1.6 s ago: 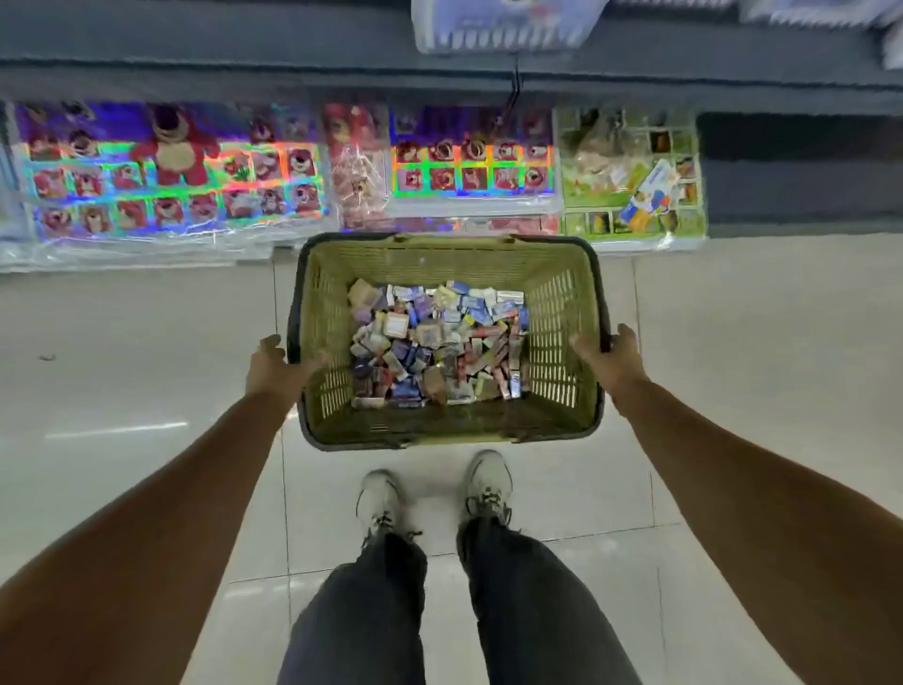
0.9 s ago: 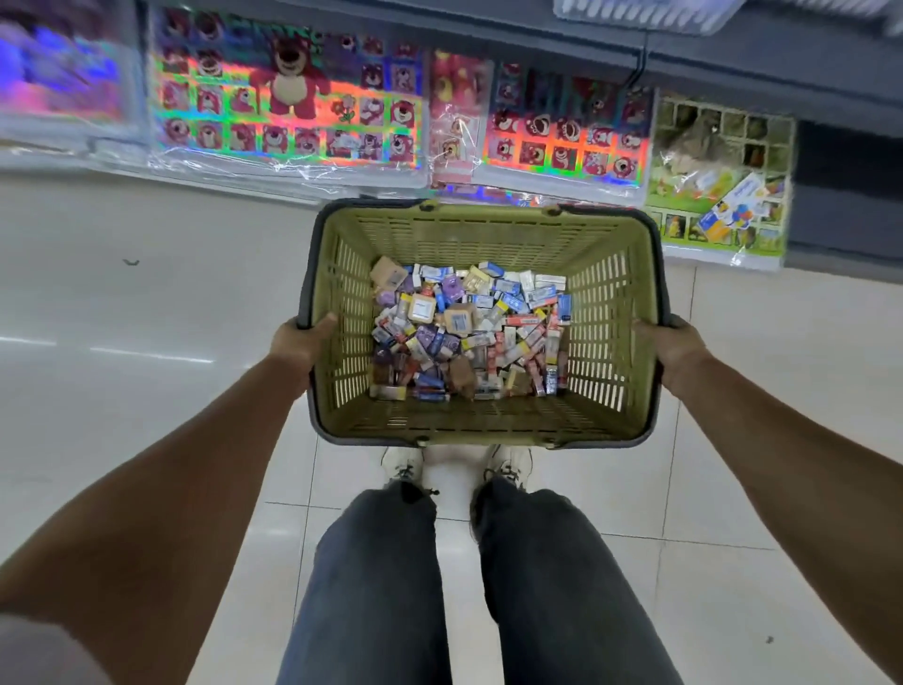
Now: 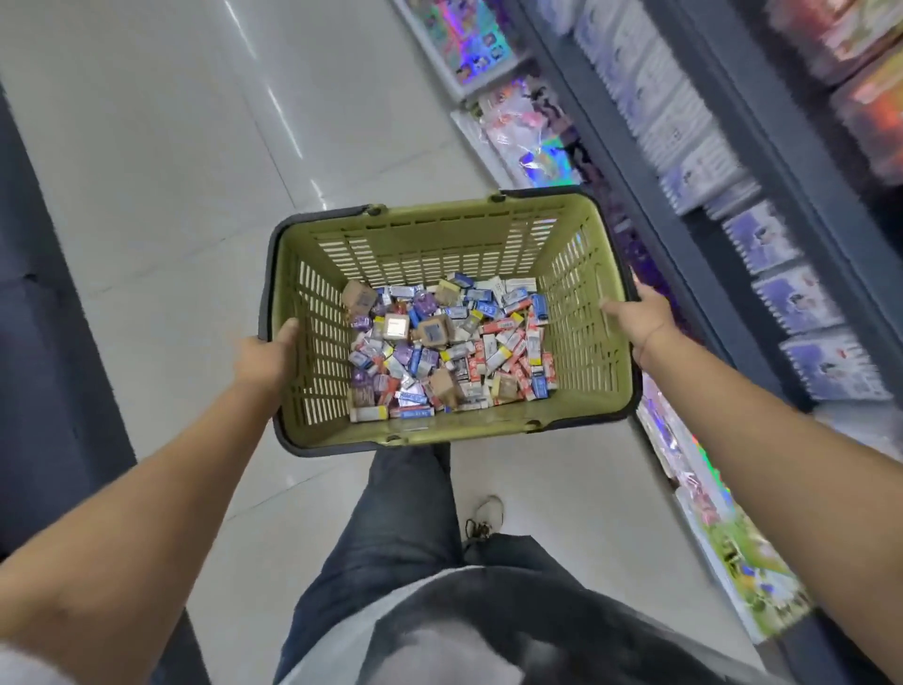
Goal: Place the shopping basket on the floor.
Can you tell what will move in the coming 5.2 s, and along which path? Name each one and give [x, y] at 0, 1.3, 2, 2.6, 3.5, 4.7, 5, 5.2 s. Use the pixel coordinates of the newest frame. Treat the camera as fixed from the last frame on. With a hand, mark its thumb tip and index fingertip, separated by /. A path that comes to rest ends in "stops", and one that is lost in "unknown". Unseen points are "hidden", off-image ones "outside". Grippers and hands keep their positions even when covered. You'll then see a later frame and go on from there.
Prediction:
green shopping basket: [451, 325] outside outside outside outside outside outside outside
left hand: [293, 317]/[279, 344] outside outside outside outside outside outside outside
right hand: [601, 305]/[602, 291] outside outside outside outside outside outside outside

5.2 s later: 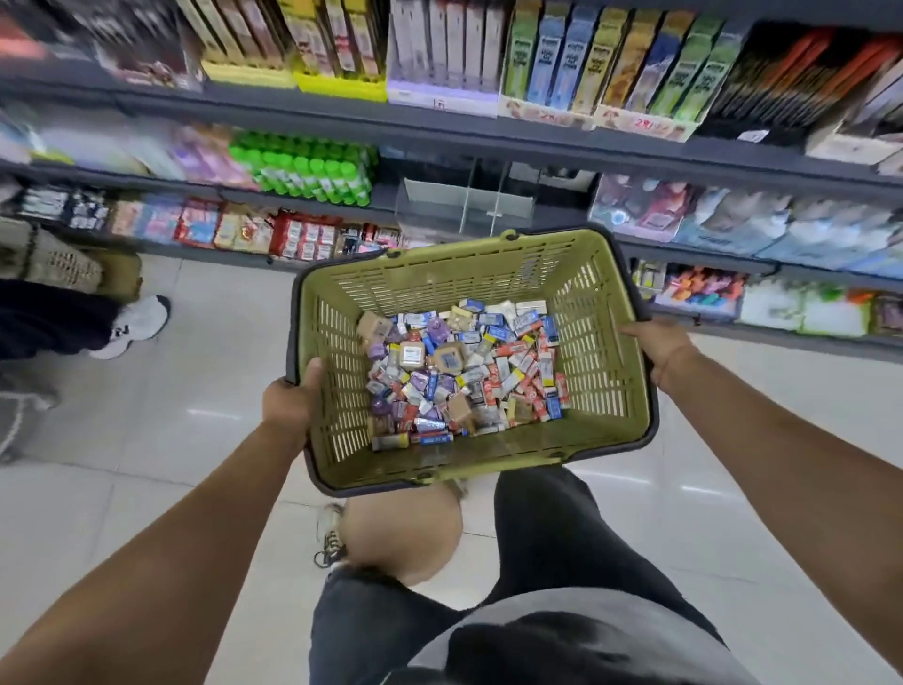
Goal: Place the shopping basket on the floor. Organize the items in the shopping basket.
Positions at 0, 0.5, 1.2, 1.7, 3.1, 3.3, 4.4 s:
green shopping basket: [473, 362] [424, 378] [435, 346] stops
left hand: [318, 356]/[312, 384] [268, 326]/[270, 358] [325, 307]/[325, 328] [338, 314]/[338, 338] [425, 335]/[418, 312] [429, 332]/[421, 310] [428, 327]/[415, 313]
right hand: [612, 334]/[615, 332] [564, 370]/[567, 379] [543, 330]/[535, 348] [520, 337]/[519, 349] [433, 335]/[447, 312] [433, 336]/[449, 311] [415, 342]/[427, 323]

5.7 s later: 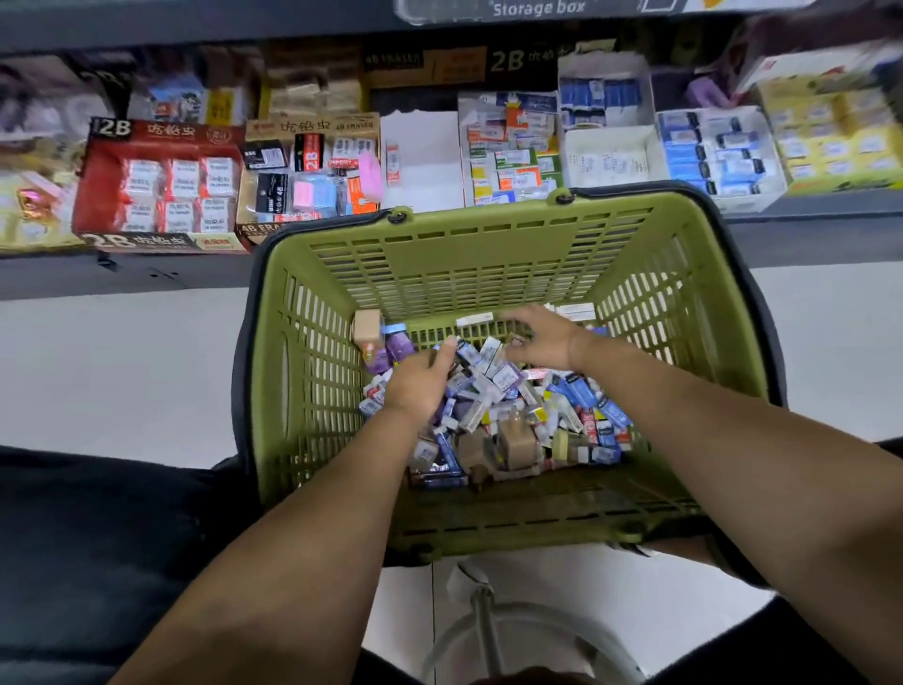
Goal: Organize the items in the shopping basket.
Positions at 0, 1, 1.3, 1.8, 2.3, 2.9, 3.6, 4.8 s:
blue-sleeved eraser: hidden hidden hidden hidden [524, 366] [518, 365] [444, 339] [445, 343]
left hand: [452, 337]/[453, 371] [480, 350]/[457, 368] [487, 351]/[471, 378] [540, 389]/[563, 448] [469, 366]/[498, 409] [463, 351]/[445, 328] [438, 354]/[428, 330] [410, 362]/[398, 339]
right hand: [497, 353]/[500, 317] [483, 372]/[493, 362] [465, 400]/[475, 380] [551, 440]/[564, 460] [564, 386]/[574, 402] [535, 362]/[521, 344] [456, 361]/[456, 347] [438, 343]/[447, 340]

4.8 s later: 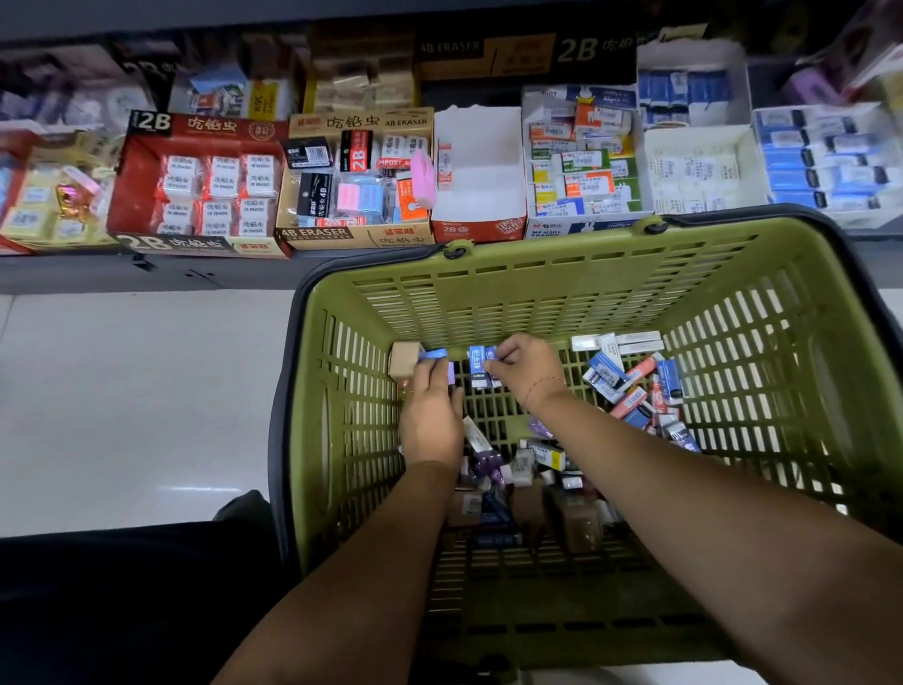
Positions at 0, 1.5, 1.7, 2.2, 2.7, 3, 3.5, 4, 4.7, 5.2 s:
blue-sleeved eraser: [492, 364] [492, 369] [490, 363] [484, 381] [484, 381] [484, 381] [484, 381] [484, 381] hidden hidden
blue eraser with black band: [435, 353] [504, 356] [513, 364] [491, 360] [485, 369] stops
white eraser: hidden [479, 432] [479, 432] [479, 432] [479, 432] [485, 434] [543, 371] stops
white eraser with yellow end: hidden hidden hidden hidden [460, 429] [462, 434] [464, 442] [481, 426] stops
purple wrapped eraser: [542, 427] [542, 427] [542, 427] [542, 427] [542, 427] [542, 427] [542, 427] [550, 428] [565, 407] [588, 398]
left hand: [454, 384]/[441, 357] [460, 377]/[447, 365] [490, 367]/[469, 344] [474, 387]/[468, 338] [461, 441]/[451, 404] [475, 439]/[452, 394] [472, 444]/[445, 421] [472, 417]/[460, 426] [459, 409]/[465, 387] [453, 438]/[442, 412]
right hand: [484, 363]/[494, 360] [525, 362]/[524, 364] [528, 375]/[525, 378] [497, 376]/[498, 367] [473, 428]/[474, 403] [478, 439]/[479, 421] [552, 373]/[558, 377] [525, 403]/[551, 403] [559, 411]/[570, 393] [584, 400]/[601, 399]

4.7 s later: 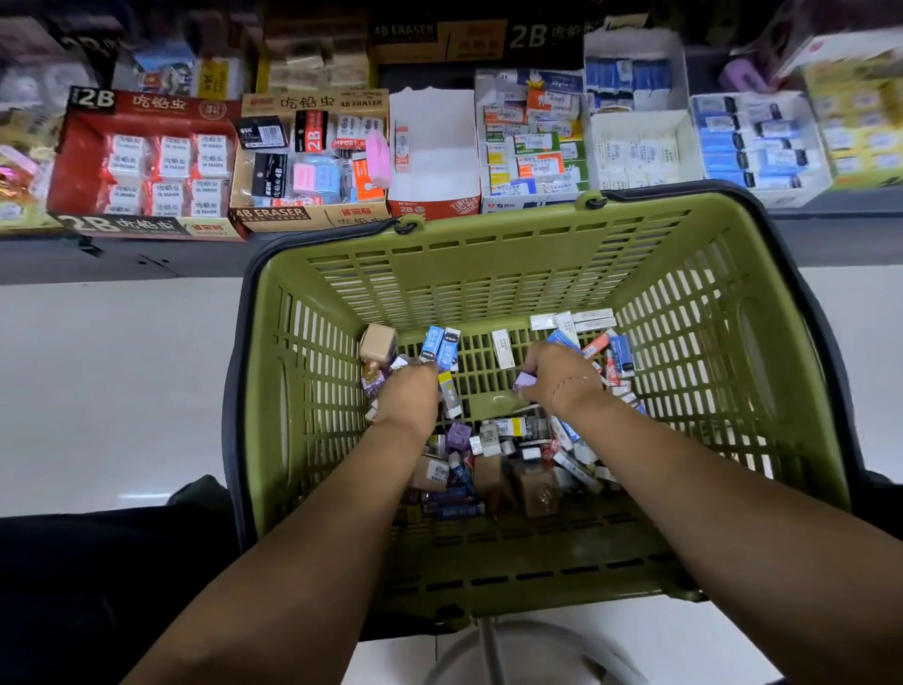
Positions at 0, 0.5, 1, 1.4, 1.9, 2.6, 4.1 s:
white eraser with yellow end: [508, 427] [508, 427] [508, 427] [508, 427] hidden hidden [483, 382]
purple wrapped eraser: [525, 381] [546, 372] [597, 391] [608, 376] stops
left hand: [424, 388]/[430, 367] [419, 417]/[409, 393] [422, 429]/[406, 394] [396, 411]/[404, 403] [418, 389]/[402, 396] [422, 396]/[419, 401] [405, 390]/[395, 365]
right hand: [520, 386]/[531, 369] [544, 375]/[560, 374] [591, 377]/[615, 385] [462, 396]/[474, 395] [449, 404]/[473, 407] [455, 395]/[462, 389] [496, 377]/[502, 373]

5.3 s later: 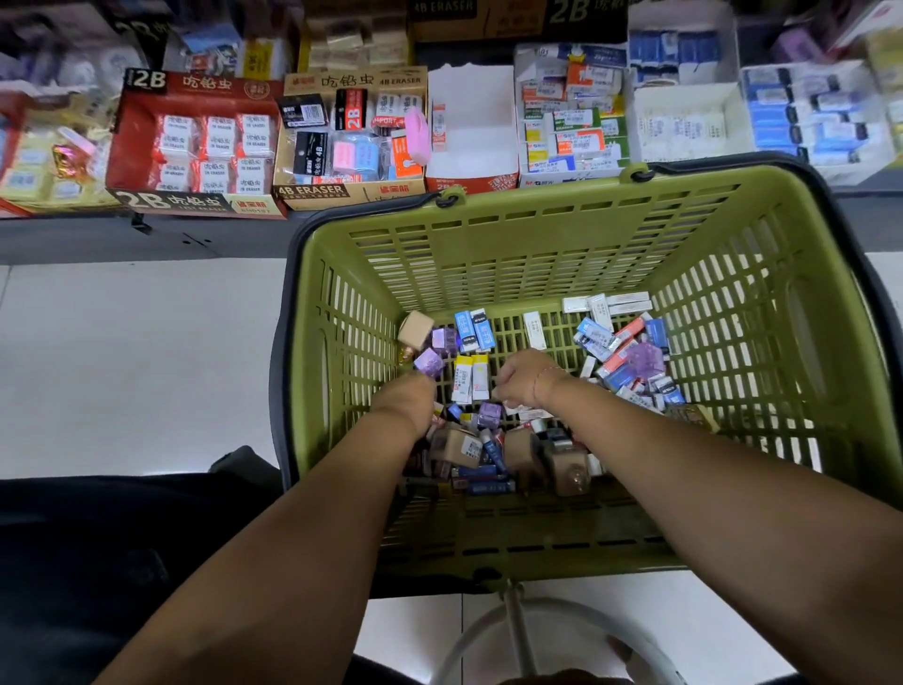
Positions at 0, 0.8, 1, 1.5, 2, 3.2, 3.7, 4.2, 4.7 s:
white eraser: hidden [517, 391] [517, 391] [517, 391] [529, 350] [526, 320] [533, 324] stops
blue and white eraser: hidden hidden hidden hidden hidden hidden hidden [582, 341] [551, 312]
left hand: [420, 400]/[425, 397] [465, 360]/[461, 361] [471, 362]/[467, 360] [458, 381]/[452, 379] [474, 320]/[455, 294] [547, 354]/[518, 320] [534, 343]/[521, 314] [535, 354]/[530, 300] [511, 332]/[492, 299]
right hand: [497, 391]/[502, 388] [479, 366]/[478, 357] [481, 372]/[490, 369] [491, 373]/[502, 372] [532, 344]/[536, 350] [583, 312]/[601, 309] [536, 318]/[553, 333] [573, 353]/[579, 328] [532, 327]/[550, 324]

